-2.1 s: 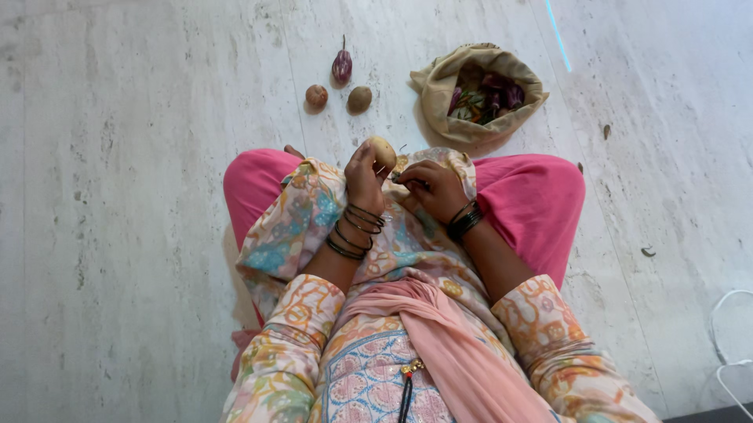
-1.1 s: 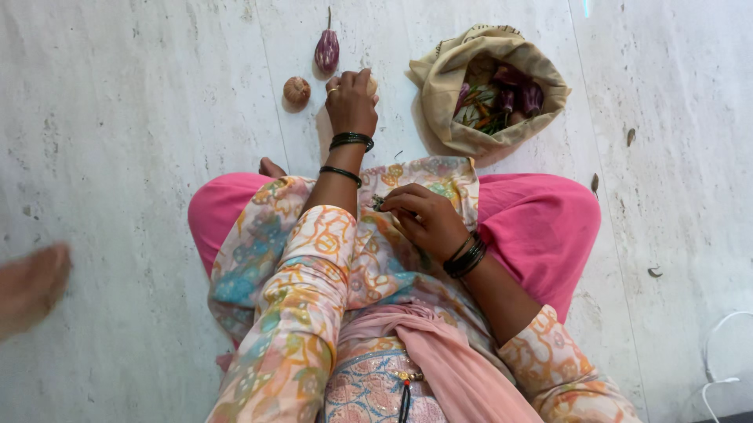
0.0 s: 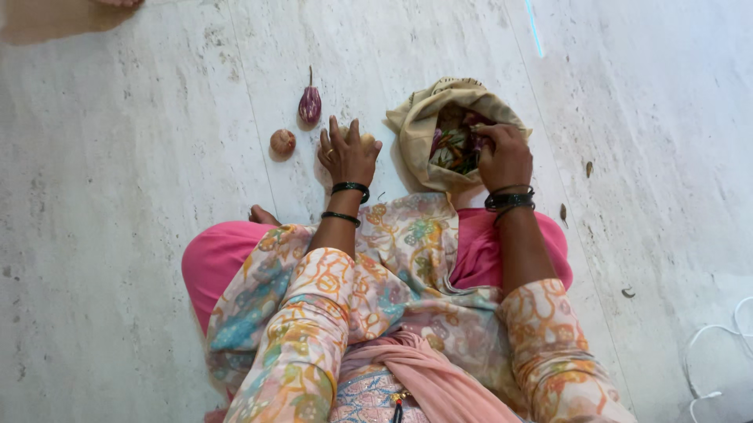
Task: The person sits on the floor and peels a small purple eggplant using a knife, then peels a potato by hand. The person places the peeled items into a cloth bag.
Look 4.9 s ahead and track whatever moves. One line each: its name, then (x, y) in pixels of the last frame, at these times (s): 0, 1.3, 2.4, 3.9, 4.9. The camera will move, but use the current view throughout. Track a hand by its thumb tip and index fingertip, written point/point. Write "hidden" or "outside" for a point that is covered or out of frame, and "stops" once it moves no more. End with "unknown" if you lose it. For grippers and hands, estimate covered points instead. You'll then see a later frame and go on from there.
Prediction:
pale yellow oval potato: (366, 142) (365, 122) stops
small purple eggplant: (484, 141) (388, 224) (386, 284) (373, 213) (391, 225)
small dark green scrubbing piece: (472, 127) (394, 214) hidden hidden (408, 215)
left hand: (380, 145)/(356, 121) (376, 205)/(398, 195) (386, 266)/(406, 270) (362, 199)/(376, 190) (384, 207)/(398, 203)
right hand: (487, 142)/(481, 131) (400, 249)/(396, 221) (400, 240)/(399, 233) (409, 240)/(403, 228) (415, 213)/(415, 200)

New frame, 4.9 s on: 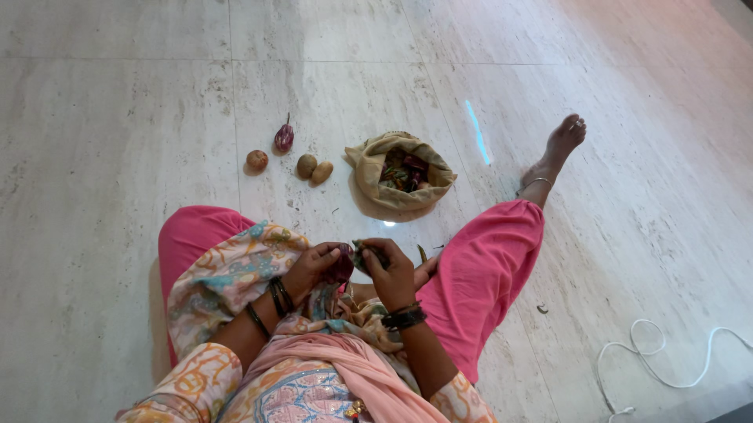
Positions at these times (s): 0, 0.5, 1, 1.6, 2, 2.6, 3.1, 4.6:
small purple eggplant: (341, 264) (329, 245) (334, 249) (337, 244) (352, 257) (354, 262) (350, 262) (358, 261)
small dark green scrubbing piece: (358, 251) (333, 243) (344, 240) (347, 244) (360, 245) (362, 244) (355, 245) (364, 246)
left hand: (336, 248)/(348, 248) (320, 237)/(333, 235) (324, 239)/(336, 238) (327, 240)/(338, 234) (344, 249)/(354, 243) (350, 257)/(357, 249) (345, 250)/(356, 249) (351, 257)/(361, 250)
right hand: (364, 250)/(365, 240) (342, 261)/(335, 244) (353, 256)/(349, 242) (355, 260)/(350, 249) (366, 254)/(362, 238) (370, 249)/(366, 238) (364, 252)/(359, 242) (372, 251)/(367, 242)

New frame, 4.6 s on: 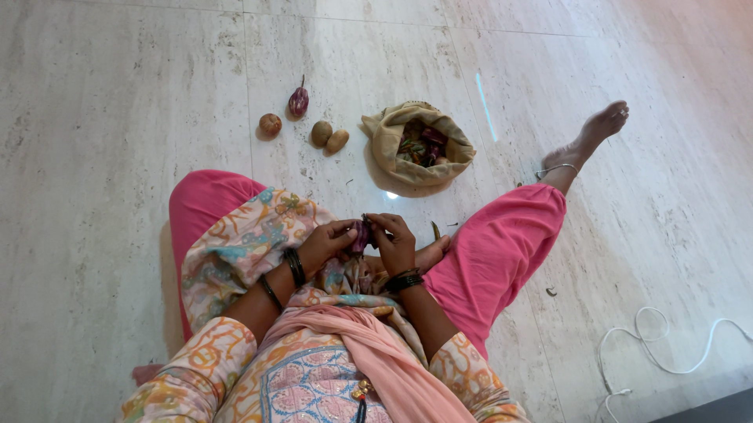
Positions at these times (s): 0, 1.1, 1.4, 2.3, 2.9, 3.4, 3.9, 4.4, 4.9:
small purple eggplant: (359, 235) (341, 219) (358, 237) (349, 224) (357, 233) (348, 225) (342, 215) (361, 233) (350, 221)
small dark green scrubbing piece: (366, 220) (349, 225) (364, 219) (360, 216) (362, 218) (354, 224) (343, 229) (374, 221) (355, 224)
left hand: (352, 231)/(362, 224) (336, 214)/(347, 209) (350, 227)/(361, 222) (343, 216)/(351, 210) (352, 228)/(359, 219) (344, 217)/(356, 214) (335, 212)/(343, 202) (355, 229)/(362, 223) (344, 217)/(354, 214)
right hand: (374, 226)/(369, 216) (359, 236)/(354, 224) (371, 226)/(366, 215) (368, 227)/(364, 216) (370, 226)/(366, 217) (364, 231)/(360, 222) (353, 240)/(348, 229) (376, 223)/(377, 208) (363, 231)/(360, 219)

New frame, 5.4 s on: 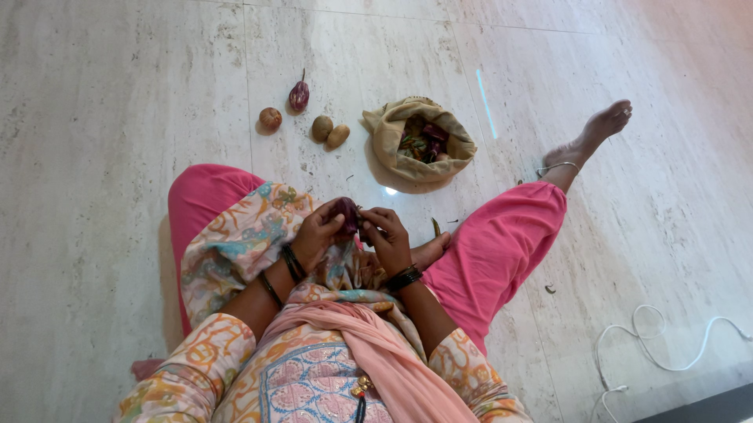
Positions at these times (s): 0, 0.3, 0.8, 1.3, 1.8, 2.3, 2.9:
small purple eggplant: (346, 216) (345, 214) (342, 215) (356, 230) (344, 219) (345, 219) (359, 237)
small dark green scrubbing piece: (359, 214) (346, 224) (355, 219) (368, 216) (351, 225) (357, 216) (369, 217)
left hand: (341, 216)/(348, 203) (340, 215)/(349, 207) (338, 216)/(345, 203) (352, 227)/(359, 219) (340, 216)/(345, 203) (341, 220)/(346, 206) (354, 232)/(363, 225)
right hand: (366, 226)/(361, 214) (357, 233)/(353, 222) (360, 228)/(358, 217) (372, 222)/(371, 213) (355, 233)/(354, 223) (361, 225)/(359, 213) (372, 221)/(375, 207)

